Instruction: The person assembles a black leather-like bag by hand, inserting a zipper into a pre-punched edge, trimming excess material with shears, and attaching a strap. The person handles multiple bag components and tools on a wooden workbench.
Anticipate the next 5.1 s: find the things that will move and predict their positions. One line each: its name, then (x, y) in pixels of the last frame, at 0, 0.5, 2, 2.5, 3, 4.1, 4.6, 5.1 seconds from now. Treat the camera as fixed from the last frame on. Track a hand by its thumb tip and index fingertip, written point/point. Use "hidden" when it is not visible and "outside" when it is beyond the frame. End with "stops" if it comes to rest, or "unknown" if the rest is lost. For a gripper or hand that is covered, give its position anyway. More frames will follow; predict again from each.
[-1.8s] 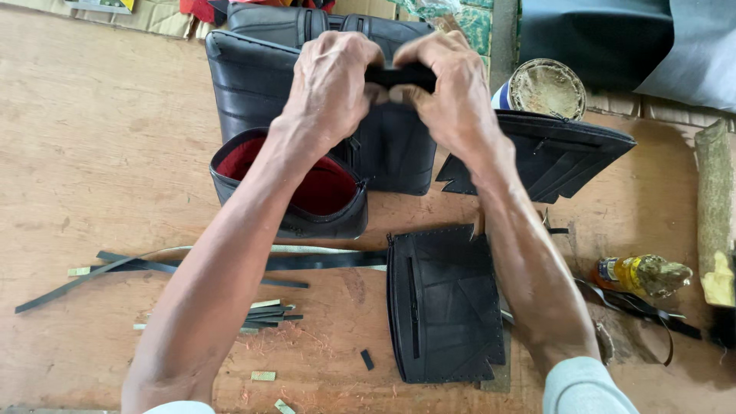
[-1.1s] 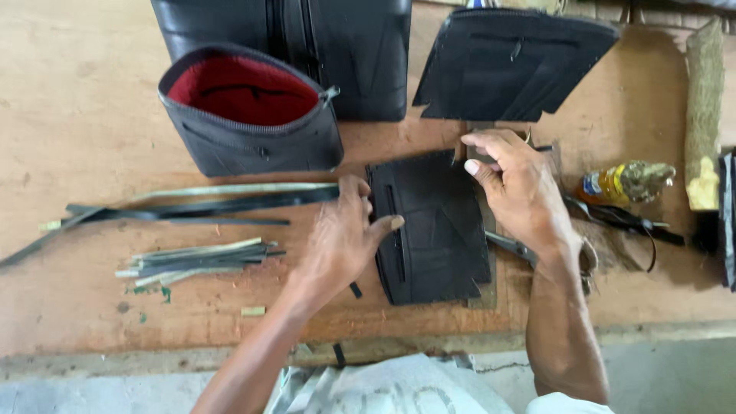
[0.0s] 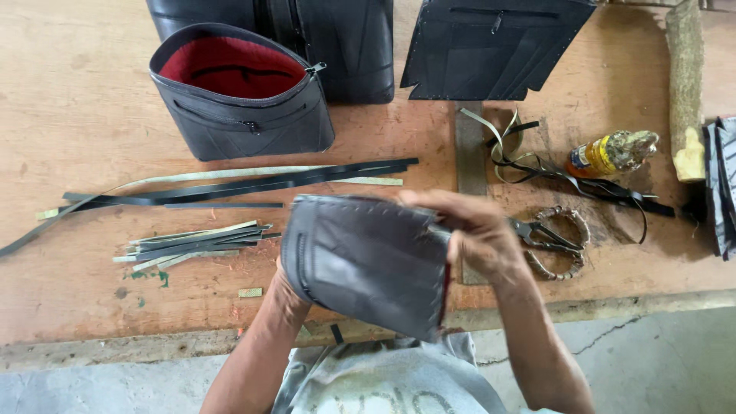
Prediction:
unfinished black zip pouch with punched edges and red lining: (368, 262) (421, 237) (397, 379) (396, 400) (412, 324) (400, 254) (381, 256) (377, 250)
left hand: (320, 221)/(345, 216) (317, 216)/(345, 210) (416, 237)/(425, 222) (408, 244)/(416, 235) (438, 195)/(459, 179) (429, 156)/(444, 141) (413, 179)/(421, 177) (416, 172)/(420, 169)
right hand: (454, 241)/(425, 207) (515, 180)/(501, 178) (450, 234)/(444, 220) (455, 238)/(445, 233) (473, 187)/(471, 179) (453, 158)/(457, 155) (449, 181)/(446, 147) (442, 180)/(443, 144)

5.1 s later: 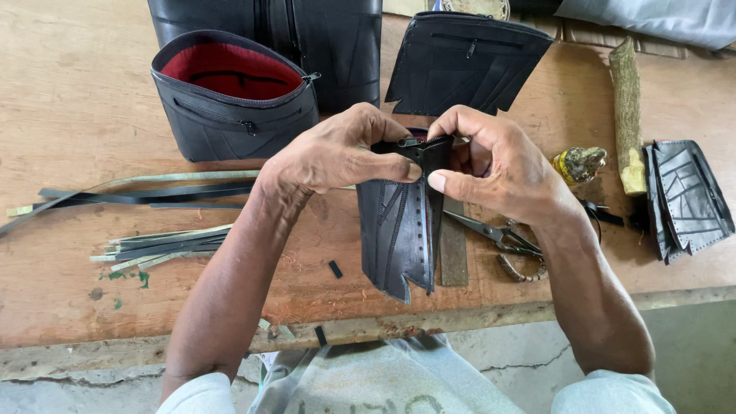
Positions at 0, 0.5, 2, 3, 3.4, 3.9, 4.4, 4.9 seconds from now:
unfinished black zip pouch with punched edges and red lining: (401, 216) (403, 184) (407, 197) (410, 189) (413, 182) stops
left hand: (412, 174)/(413, 174) (368, 153)/(356, 140) (392, 198)/(401, 187) (386, 195)/(415, 180) (395, 195)/(417, 175) (400, 201)/(413, 184) (395, 192)/(414, 181) (399, 197)/(407, 182)
right hand: (435, 182)/(435, 151) (448, 158)/(451, 137) (456, 202)/(440, 184) (457, 189)/(450, 164) (457, 177)/(452, 143) (455, 171)/(450, 144) (447, 185)/(455, 145) (443, 185)/(452, 149)

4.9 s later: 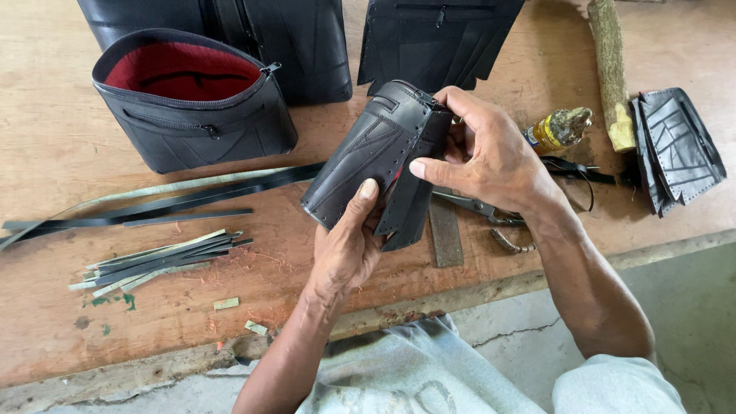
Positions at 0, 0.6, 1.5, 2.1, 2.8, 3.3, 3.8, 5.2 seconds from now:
unfinished black zip pouch with punched edges and red lining: (377, 163) (376, 164) (378, 166) (388, 196) (386, 215) (387, 213) (389, 216) (392, 218)
left hand: (369, 185)/(377, 166) (372, 189)/(374, 167) (372, 191)/(377, 169) (374, 212)/(378, 188) (358, 212)/(367, 185) (369, 203)/(374, 179) (380, 192)/(387, 184) (389, 191)/(399, 186)
right hand: (413, 167)/(419, 126) (411, 168)/(419, 129) (413, 172)/(417, 126) (483, 218)/(435, 159) (427, 205)/(409, 154) (416, 195)/(408, 170) (412, 187)/(406, 180) (414, 197)/(411, 194)

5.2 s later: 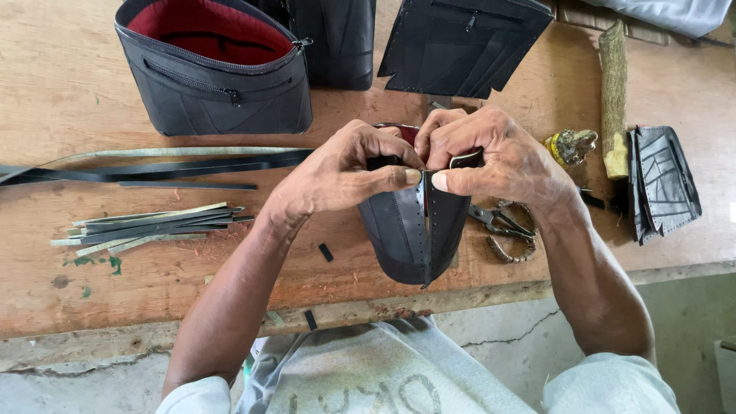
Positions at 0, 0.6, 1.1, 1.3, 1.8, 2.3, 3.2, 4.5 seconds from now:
unfinished black zip pouch with punched edges and red lining: (415, 210) (416, 212) (413, 215) (408, 215) (410, 213) (407, 210) (414, 172) (401, 157)
left hand: (415, 183)/(423, 180) (412, 171)/(415, 174) (411, 194)/(420, 178) (412, 197)/(417, 186) (414, 183)/(416, 170) (413, 177)/(407, 171) (416, 226)/(407, 179) (409, 189)/(399, 164)
right hand: (442, 191)/(437, 188) (434, 184)/(439, 184) (434, 200)/(439, 190) (436, 200)/(449, 193) (437, 184)/(458, 176) (428, 183)/(452, 176) (446, 206)/(476, 184) (439, 172)/(448, 163)

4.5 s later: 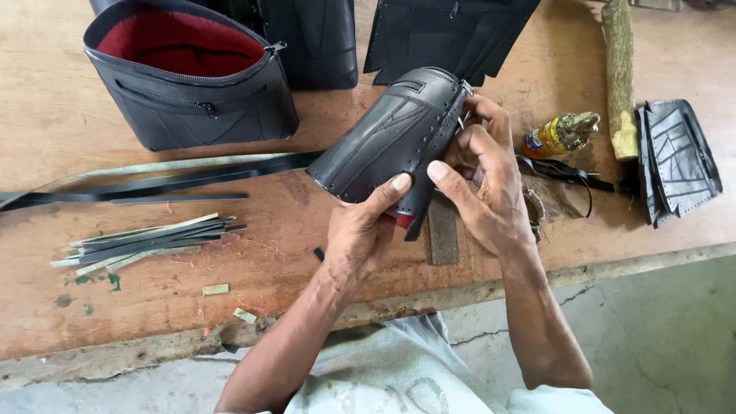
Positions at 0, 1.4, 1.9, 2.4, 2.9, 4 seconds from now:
unfinished black zip pouch with punched edges and red lining: (393, 147) (394, 155) (389, 155) (388, 151) (397, 151) (397, 198)
left hand: (402, 182)/(393, 153) (410, 193)/(405, 167) (393, 190)/(386, 160) (398, 195)/(396, 168) (413, 196)/(418, 185) (427, 179)/(420, 116)
right hand: (433, 164)/(444, 153) (440, 157)/(469, 152) (445, 144)/(469, 109) (436, 167)/(454, 104) (423, 176)/(454, 87) (454, 183)/(447, 140)

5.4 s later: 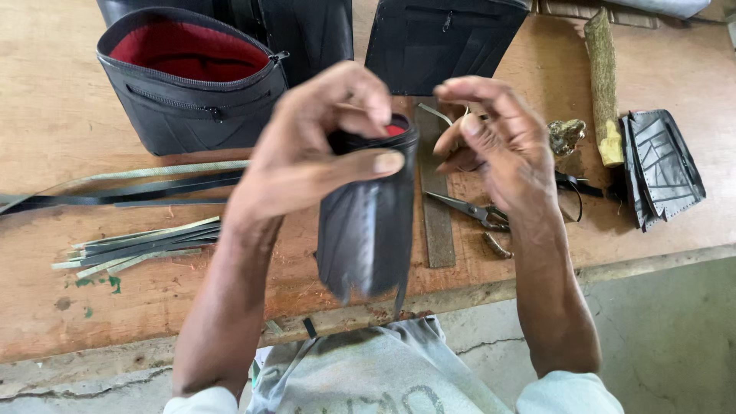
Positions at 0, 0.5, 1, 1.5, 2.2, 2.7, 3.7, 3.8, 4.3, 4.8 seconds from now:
unfinished black zip pouch with punched edges and red lining: (368, 209) (458, 249) (394, 237) (391, 231) (386, 229) (391, 203) (384, 190) stops
left hand: (400, 162)/(383, 120) (350, 182)/(372, 136) (393, 205)/(407, 180) (390, 203)/(390, 194) (384, 193)/(378, 195) (354, 194)/(365, 181) (382, 218)/(376, 190) (377, 215)/(378, 193) (386, 205)/(379, 191) (390, 219)/(386, 193)
right hand: (463, 118)/(453, 92) (499, 165)/(470, 143) (413, 207)/(400, 177) (416, 201)/(413, 199) (398, 188)/(405, 187) (460, 140)/(482, 102) (403, 216)/(434, 192) (405, 214)/(435, 194) (400, 210)/(431, 191) (412, 199)/(426, 179)

